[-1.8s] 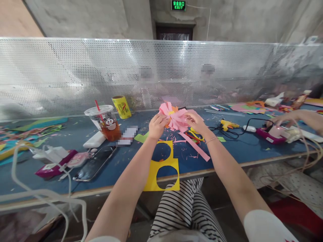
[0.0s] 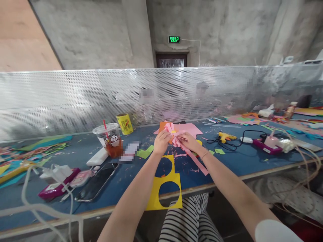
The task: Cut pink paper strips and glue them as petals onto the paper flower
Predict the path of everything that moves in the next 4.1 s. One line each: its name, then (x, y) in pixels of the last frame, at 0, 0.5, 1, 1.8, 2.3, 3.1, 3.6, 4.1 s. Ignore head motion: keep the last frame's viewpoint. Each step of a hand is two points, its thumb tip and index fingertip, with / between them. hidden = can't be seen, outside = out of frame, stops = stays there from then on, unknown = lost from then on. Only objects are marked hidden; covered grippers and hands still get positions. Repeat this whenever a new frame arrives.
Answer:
pink paper flower with yellow center: (173, 134) (175, 133) (178, 129) (180, 132) (177, 135) (181, 145) stops
yellow hot glue gun: (226, 137) (226, 137) (226, 137) (226, 137) (226, 137) (224, 137) (221, 130) (198, 135)
left hand: (171, 137)/(174, 138) (167, 136)/(171, 137) (171, 135)/(169, 133) (177, 138)/(173, 130) (173, 139)/(178, 138) (184, 150)/(178, 149) (176, 145)/(177, 139) (173, 141)/(173, 138)
right hand: (180, 140)/(177, 137) (187, 134)/(182, 132) (184, 136)/(183, 130) (188, 134)/(188, 129) (200, 134)/(204, 128) (223, 140)/(227, 138) (221, 134)/(224, 132) (199, 139)/(198, 139)

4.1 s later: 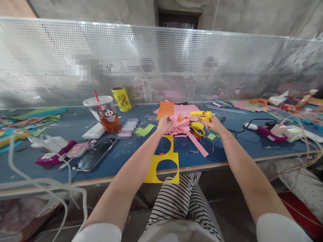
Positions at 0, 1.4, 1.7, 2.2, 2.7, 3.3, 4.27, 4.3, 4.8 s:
pink paper flower with yellow center: (179, 125) (176, 125) (176, 126) (176, 125) (177, 125) (176, 125) (179, 122) (179, 121) (176, 115)
yellow hot glue gun: (203, 116) (188, 123) (188, 123) (193, 122) (203, 114) stops
left hand: (172, 122)/(173, 118) (171, 119)/(171, 117) (171, 119)/(172, 117) (173, 121)/(173, 121) (184, 137)/(178, 136) (182, 140)/(180, 137) (177, 124)/(179, 121) (176, 123)/(177, 120) (172, 117)/(170, 113)
right hand: (201, 122)/(199, 121) (188, 129)/(186, 125) (188, 130)/(187, 126) (193, 129)/(192, 127) (200, 119)/(200, 121) stops

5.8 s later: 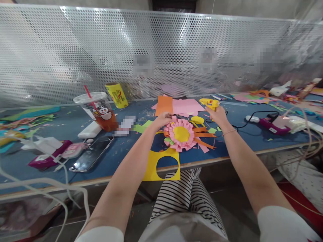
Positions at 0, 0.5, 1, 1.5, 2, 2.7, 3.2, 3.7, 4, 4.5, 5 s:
yellow hot glue gun: (210, 104) (210, 104) (209, 105) (208, 106) (209, 106) (213, 108) (224, 112) (221, 113) (220, 114) (226, 116) (226, 116)
left hand: (173, 121)/(174, 116) (169, 116)/(176, 113) (164, 127)/(172, 124) (168, 126)/(174, 121) (166, 127)/(173, 124) (167, 121)/(171, 122) (165, 118)/(168, 120) (162, 122)/(162, 119) (163, 120)/(161, 117) stops
right hand: (207, 108)/(206, 112) (206, 109)/(206, 111) (205, 110)/(206, 109) (205, 110)/(205, 110) (206, 110)/(206, 110) (211, 112)/(212, 111) (225, 115)/(227, 111) (222, 119)/(226, 115) (222, 119)/(224, 115) (201, 119)/(201, 115) (192, 114)/(190, 113)

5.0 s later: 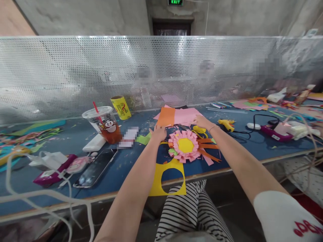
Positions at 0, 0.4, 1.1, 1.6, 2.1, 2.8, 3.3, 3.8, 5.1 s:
large pink paper sheet: (186, 116) (188, 117) (187, 118) (189, 117) (189, 117) (188, 115) (183, 115) (183, 128) (167, 109)
orange paper sheet: (166, 117) (167, 118) (159, 118) (162, 119) (161, 119) (162, 119) (162, 121) stops
left hand: (166, 130)/(165, 127) (168, 131)/(169, 128) (159, 125)/(155, 117) (162, 129)/(161, 126) (169, 129)/(167, 129) (171, 131)/(168, 130) (170, 126)/(168, 121) (166, 119)/(171, 118) (162, 122)/(161, 119)
right hand: (194, 124)/(192, 123) (193, 124)/(192, 124) (197, 123)/(196, 123) (197, 125)/(195, 123) (196, 125)/(195, 124) (207, 113)/(204, 113) (203, 107)/(202, 110) (191, 120)/(190, 120) (201, 133)/(199, 132)

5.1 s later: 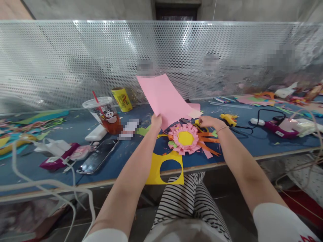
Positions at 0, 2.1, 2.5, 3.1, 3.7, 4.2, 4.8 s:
large pink paper sheet: (167, 101) (173, 91) (177, 92) (177, 96) (169, 92) (177, 94) (175, 94)
scissors with red and yellow handles: (198, 124) (207, 104) (207, 106) (204, 109) (208, 109) (202, 110) (201, 111)
left hand: (162, 115)/(162, 111) (166, 112)/(167, 110) (168, 112)/(168, 111) (169, 113)/(168, 111) (163, 111)/(162, 109) (166, 112)/(167, 112) (164, 112)/(164, 111)
right hand: (201, 127)/(200, 126) (197, 109)/(204, 108) (198, 110)/(204, 108) (199, 114)/(203, 112) (200, 112)/(206, 110) (196, 115)/(200, 113) (194, 117)/(200, 116)

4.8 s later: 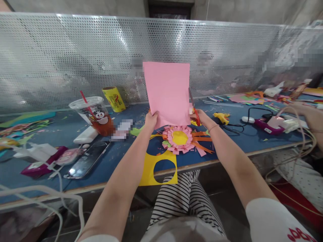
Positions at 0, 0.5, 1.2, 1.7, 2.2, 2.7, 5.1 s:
large pink paper sheet: (169, 93) (156, 89) (164, 92) (171, 96) (171, 93) (173, 97) (148, 73)
scissors with red and yellow handles: (195, 110) (200, 109) (204, 107) (198, 107) (201, 107) (198, 108) (188, 110)
left hand: (158, 112)/(158, 111) (153, 110)/(152, 108) (157, 112)/(157, 109) (162, 113)/(162, 111) (160, 112)/(161, 110) (164, 114)/(163, 113) (156, 110)/(157, 113)
right hand: (188, 117)/(193, 116) (193, 112)/(198, 111) (196, 107)/(198, 109) (191, 112)/(194, 110) (193, 111)/(197, 111) (190, 113)/(195, 111) (184, 111)/(188, 116)

